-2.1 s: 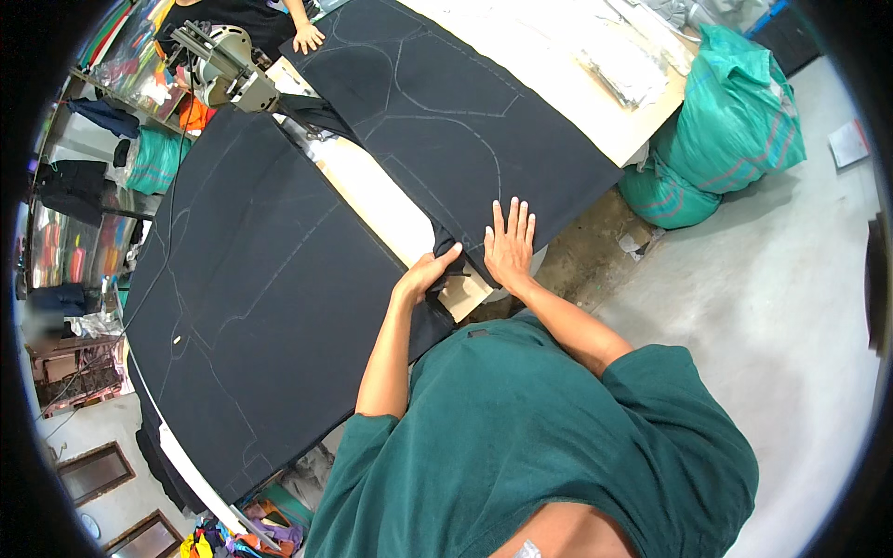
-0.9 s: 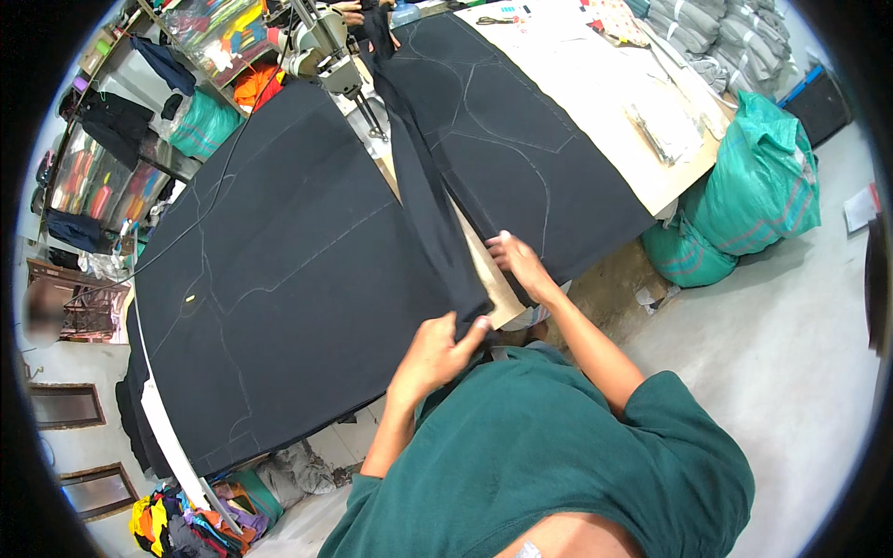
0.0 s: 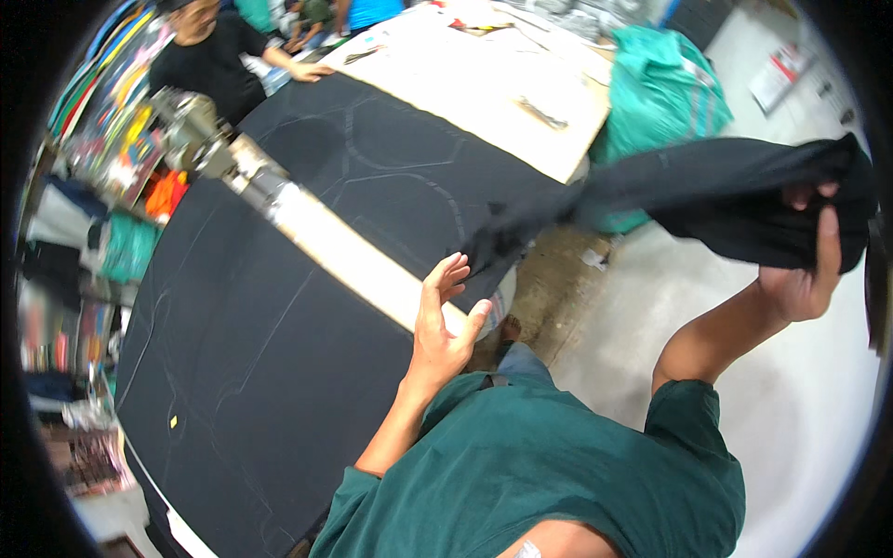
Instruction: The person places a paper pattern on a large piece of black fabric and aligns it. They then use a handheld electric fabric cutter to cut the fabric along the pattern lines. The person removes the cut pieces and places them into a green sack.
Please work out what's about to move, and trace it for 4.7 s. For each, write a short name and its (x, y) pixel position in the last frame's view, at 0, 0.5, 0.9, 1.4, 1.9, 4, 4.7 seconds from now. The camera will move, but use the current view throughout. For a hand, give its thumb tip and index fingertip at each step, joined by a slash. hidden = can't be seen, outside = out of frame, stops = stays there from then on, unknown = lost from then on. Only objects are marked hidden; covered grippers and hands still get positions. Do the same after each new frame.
long black fabric strip: (712, 188) (744, 300) (750, 285) (691, 191) (729, 172) (737, 75) (731, 67)
crumpled green woven sack: hidden hidden hidden hidden (710, 52) (647, 39) (588, 26)
left hand: (491, 307)/(458, 255) (683, 351)/(685, 264) (695, 304)/(691, 301) (704, 193)/(694, 188) (697, 121)/(696, 121) (622, 6)/(618, 7) outside
right hand: (821, 224)/(823, 174) (744, 312)/(767, 284) (777, 282)/(786, 263) (675, 201)/(674, 199) (740, 169)/(738, 170) (772, 56)/(769, 52) (752, 54)/(747, 49)

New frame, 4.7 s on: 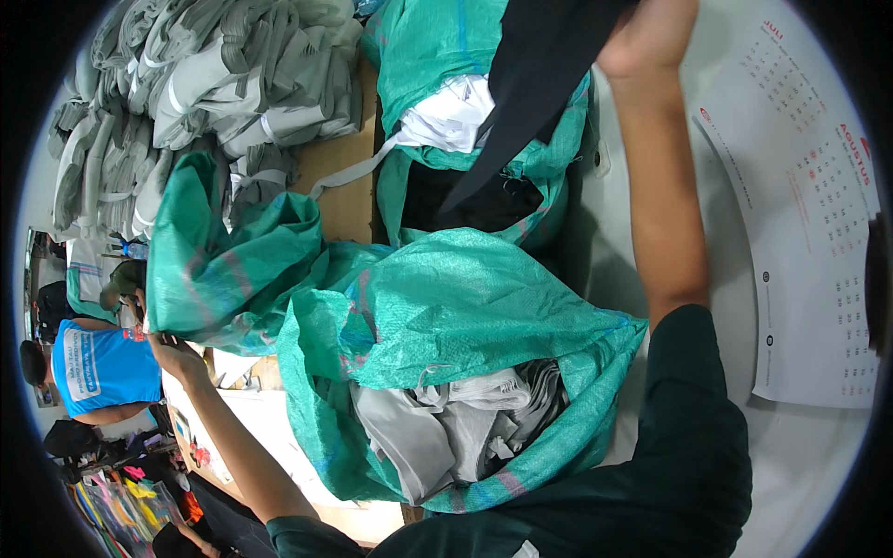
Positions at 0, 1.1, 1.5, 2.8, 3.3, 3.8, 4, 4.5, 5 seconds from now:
long black fabric strip: (544, 70) (483, 177) hidden hidden hidden hidden hidden hidden hidden
crumpled green woven sack: (230, 265) (244, 300) (253, 290) (254, 297) stops
green sack of white scraps: (446, 70) (446, 70) (464, 76) (465, 46) outside (483, 9) (460, 28) stops
green sack of black scraps: (474, 198) (474, 198) (474, 198) (477, 173) (488, 167) (485, 166) (473, 173) (473, 177) (471, 170)
left hand: (151, 332)/(160, 319) (226, 372)/(220, 362) (221, 364)/(206, 355) (439, 207)/(431, 208) (431, 202)/(436, 201) (439, 201)/(445, 198) (430, 212)/(426, 208) (423, 247)/(414, 232) (370, 229)/(368, 205)
right hand: outside (548, 158)/(539, 148) (532, 121)/(526, 97) (566, 51)/(555, 42) outside (600, 28)/(597, 5) (530, 92)/(521, 72) (528, 145)/(532, 129) (488, 169)/(504, 155)

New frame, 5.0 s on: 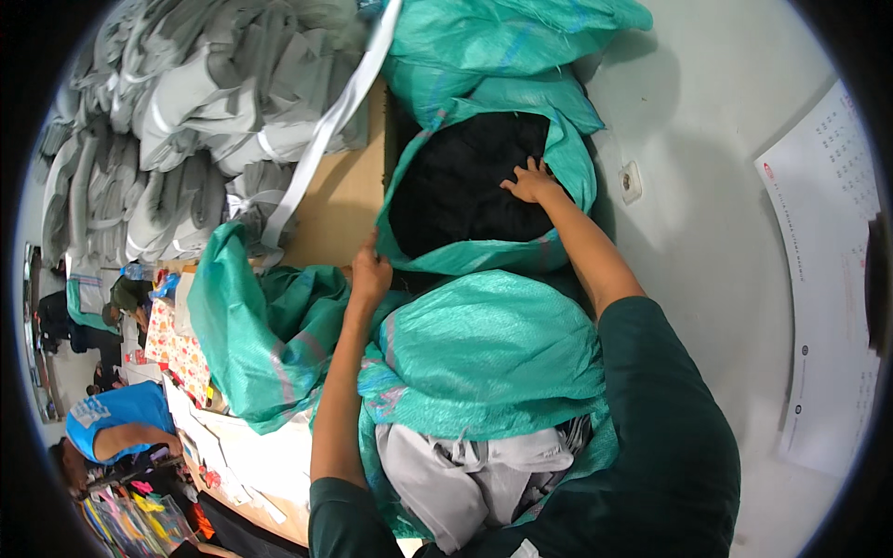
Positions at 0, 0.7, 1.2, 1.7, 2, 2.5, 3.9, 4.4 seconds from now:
green sack of black scraps: (481, 188) (440, 214) stops
small black fabric offcut: hidden hidden hidden hidden hidden hidden (258, 557) outside
left hand: (377, 256)/(374, 230) (329, 523)/(346, 516) outside outside outside outside (253, 557)/(260, 557) outside
right hand: (498, 186)/(514, 170) (464, 156)/(441, 119) outside/(295, 557) (389, 548)/(375, 541) (418, 526)/(417, 519) (416, 515)/(417, 508) (338, 534)/(320, 526) (339, 534)/(320, 527)

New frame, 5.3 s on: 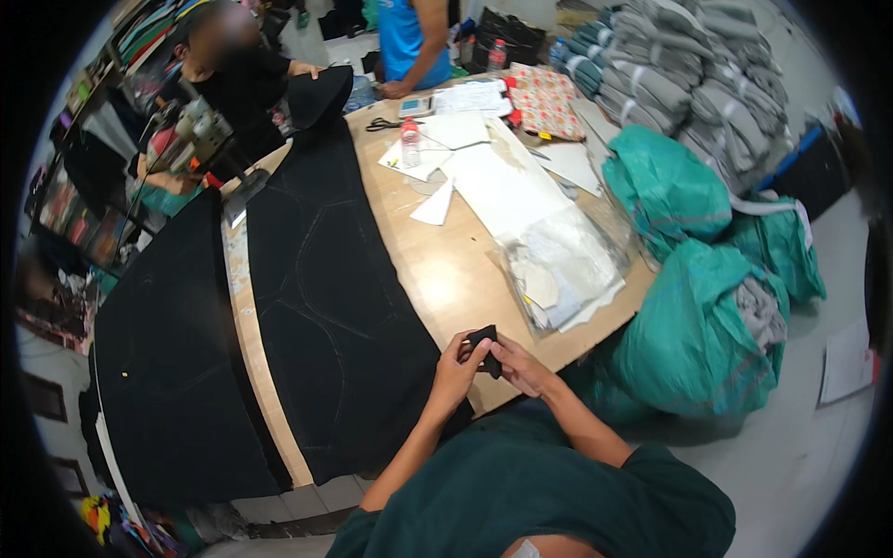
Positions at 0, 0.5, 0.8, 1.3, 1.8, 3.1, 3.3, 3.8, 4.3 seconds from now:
small black fabric offcut: (483, 349) (667, 334) (821, 281) (761, 295) hidden hidden hidden hidden hidden
narrow chalk-marked black fabric stack: (332, 300) (332, 300) (332, 300) (332, 300) (332, 300) (332, 300) (332, 300) (332, 300) (340, 317)
left hand: (489, 342)/(482, 334) (584, 336)/(580, 329) (568, 346)/(562, 344) (530, 384)/(522, 388) (511, 398)/(502, 410) (433, 499)/(437, 498) (409, 492)/(412, 489) (377, 459)/(395, 451) (399, 418)/(403, 417)
right hand: (492, 345)/(475, 338) (671, 342)/(667, 323) (816, 281)/(820, 275) (759, 294)/(771, 291) (778, 274)/(778, 271) (522, 364)/(510, 346) (526, 391)/(511, 366) (498, 377)/(497, 355) (430, 391)/(440, 380)

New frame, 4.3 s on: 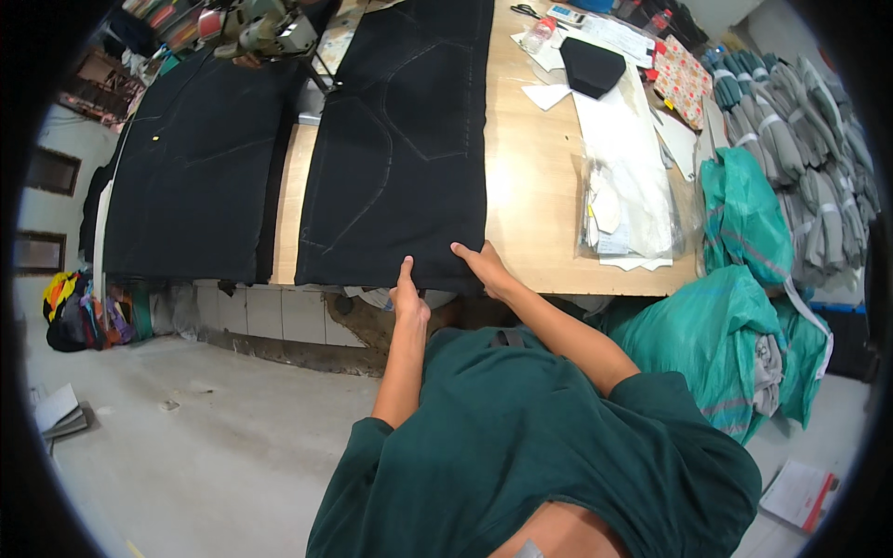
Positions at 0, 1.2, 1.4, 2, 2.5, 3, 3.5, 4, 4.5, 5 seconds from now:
left hand: (411, 255)/(413, 260) (345, 241)/(322, 225) (343, 251)/(322, 234) (342, 209)/(328, 190) (359, 167)/(351, 143) (362, 165)/(355, 141) (366, 146)/(358, 125) (356, 120)/(353, 101) (344, 75)/(344, 85) (360, 59)/(359, 74)
right hand: (454, 245)/(466, 244) (461, 253)/(478, 250) (460, 259)/(473, 259) (477, 258)/(485, 258) (487, 265)/(496, 266) (491, 273)/(507, 270) (474, 238)/(496, 220) (472, 239)/(493, 222) stops

